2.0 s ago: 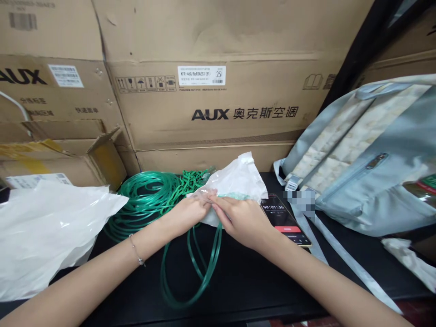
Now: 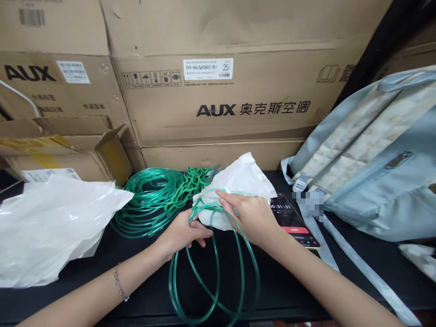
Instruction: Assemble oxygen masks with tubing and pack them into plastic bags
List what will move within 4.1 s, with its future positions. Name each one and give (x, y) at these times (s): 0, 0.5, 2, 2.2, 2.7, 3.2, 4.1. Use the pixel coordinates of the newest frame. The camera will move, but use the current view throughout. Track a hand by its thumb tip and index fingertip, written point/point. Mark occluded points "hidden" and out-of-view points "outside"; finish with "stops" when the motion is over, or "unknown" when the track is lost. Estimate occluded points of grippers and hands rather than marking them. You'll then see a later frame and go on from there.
white and clear plastic bag: (237, 184) (243, 187) (250, 196) (253, 200) (250, 202) (250, 202) (280, 230)
oxygen mask with green tubing: (215, 250) (214, 250) (218, 245) (217, 244) (210, 241) (211, 243) (197, 239)
left hand: (214, 232)/(205, 223) (203, 231)/(200, 214) (211, 222)/(220, 217) (213, 223)/(217, 223) (174, 229)/(175, 217) (189, 232)/(190, 235) (214, 206)/(207, 210)
right hand: (222, 201)/(215, 193) (229, 206)/(222, 199) (241, 226)/(230, 224) (233, 233)/(225, 229) (233, 229)/(226, 230) (234, 227)/(226, 228) (226, 217)/(217, 217)

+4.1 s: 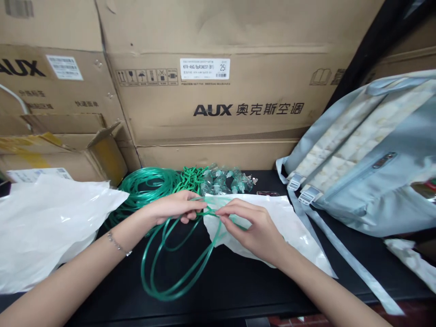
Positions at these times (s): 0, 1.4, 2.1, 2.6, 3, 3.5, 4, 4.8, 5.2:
white and clear plastic bag: (276, 227) (259, 241) (257, 233) (257, 235) (257, 234) (256, 231) (253, 229) (246, 226) (247, 230)
oxygen mask with green tubing: (194, 238) (222, 237) (223, 221) (224, 223) (224, 222) (226, 220) stops
left hand: (211, 205)/(205, 210) (211, 204)/(204, 207) (187, 211)/(189, 184) (193, 212)/(195, 187) (189, 194)/(192, 185) (188, 204)/(192, 184) (197, 213)/(205, 181) (207, 198)/(208, 196) (203, 197)/(195, 191)
right hand: (224, 215)/(215, 216) (214, 210)/(207, 202) (220, 195)/(215, 188) (216, 196)/(211, 190) (217, 194)/(210, 189) (219, 190)/(211, 186) (213, 189)/(208, 186) (202, 186)/(200, 189) (207, 201)/(199, 187)

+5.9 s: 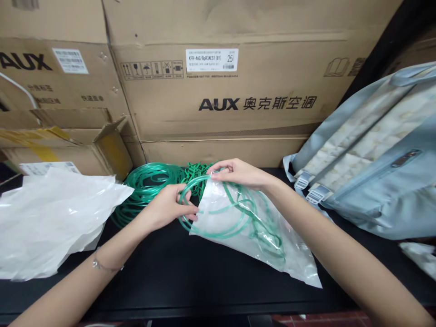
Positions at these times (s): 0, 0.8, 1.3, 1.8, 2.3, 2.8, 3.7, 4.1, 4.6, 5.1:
white and clear plastic bag: (249, 227) (242, 224) (244, 229) (245, 231) (237, 229) (232, 213) (224, 201) (224, 212) (229, 226) (233, 217)
oxygen mask with green tubing: (233, 213) (232, 213) (233, 218) (235, 220) (231, 219) (229, 204) (223, 194) (222, 199) (227, 217) (231, 208)
left hand: (203, 208)/(189, 202) (194, 184)/(197, 173) (203, 189)/(203, 188) (206, 195)/(206, 206) (204, 187)/(200, 191) (203, 163)/(205, 169) (207, 150)/(203, 145) (203, 151)/(192, 142) (211, 168)/(201, 159) (204, 162)/(199, 157)
right hand: (210, 178)/(206, 177) (207, 163)/(207, 167) (210, 173)/(208, 166) (207, 173)/(208, 166) (224, 177)/(222, 180) (230, 157)/(228, 163) (236, 206)/(233, 192) (242, 221)/(231, 197) (247, 197)/(234, 187) (234, 160)/(236, 159)

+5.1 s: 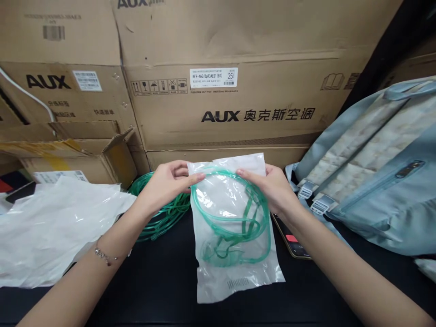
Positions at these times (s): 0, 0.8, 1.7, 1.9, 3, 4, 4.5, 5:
white and clear plastic bag: (233, 227) (236, 243) (221, 246) (219, 244) (218, 236) (221, 241) stops
oxygen mask with green tubing: (232, 218) (235, 234) (224, 240) (222, 238) (219, 230) (221, 236) stops
left hand: (205, 173)/(200, 167) (209, 174)/(212, 180) (213, 185)/(213, 178) (210, 183)/(209, 176) (203, 205)/(200, 196) (194, 212)/(191, 199) (195, 210)/(188, 198) (188, 214)/(191, 200)
right hand: (234, 171)/(236, 169) (216, 178)/(216, 167) (215, 185)/(210, 171) (221, 181)/(216, 166) (233, 214)/(230, 197) (239, 208)/(241, 210) (239, 207)/(239, 209) (244, 206)/(241, 204)

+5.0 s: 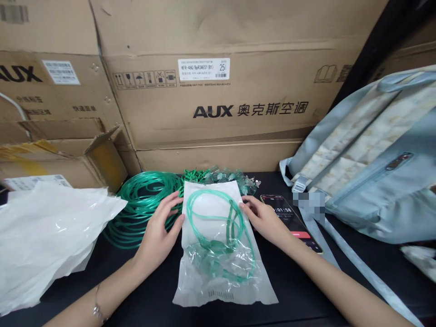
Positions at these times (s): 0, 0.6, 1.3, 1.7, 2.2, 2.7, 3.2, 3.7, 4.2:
white and clear plastic bag: (218, 243) (218, 246) (254, 198) (305, 170) (303, 186) (304, 183) (286, 180) (284, 184) (289, 186)
oxygen mask with green tubing: (218, 236) (218, 238) (251, 190) (301, 165) (301, 182) (303, 179) (286, 179) (284, 183) (289, 185)
smartphone showing a timer: (290, 223) (290, 223) (291, 217) (291, 214) (285, 218) (276, 228) stops
left hand: (183, 216)/(185, 202) (180, 257)/(182, 220) (226, 214)/(212, 184) (322, 296)/(331, 249) (327, 300)/(307, 257) (280, 194)/(275, 192) unknown
right hand: (240, 205)/(237, 202) (246, 243)/(236, 227) (273, 203)/(272, 190) (315, 177)/(316, 172) (314, 188)/(315, 183) (316, 187)/(315, 179) (303, 189)/(302, 177) (301, 191)/(306, 176) (313, 187)/(307, 175)

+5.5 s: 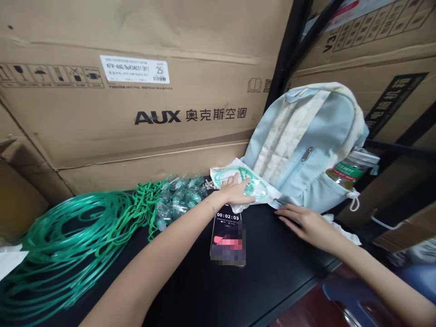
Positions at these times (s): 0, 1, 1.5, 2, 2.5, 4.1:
white and clear plastic bag: (243, 184) (243, 181) (254, 187) (252, 187) (246, 189) (246, 189)
left hand: (255, 202)/(251, 180) (257, 196)/(256, 188) (231, 181)/(232, 177) (234, 176)/(233, 170) (168, 271)/(195, 254) (119, 321)/(143, 289)
right hand: (281, 218)/(271, 214) (255, 193)/(251, 181) (263, 210)/(242, 197) (261, 209)/(242, 194) (242, 234)/(250, 203) unknown

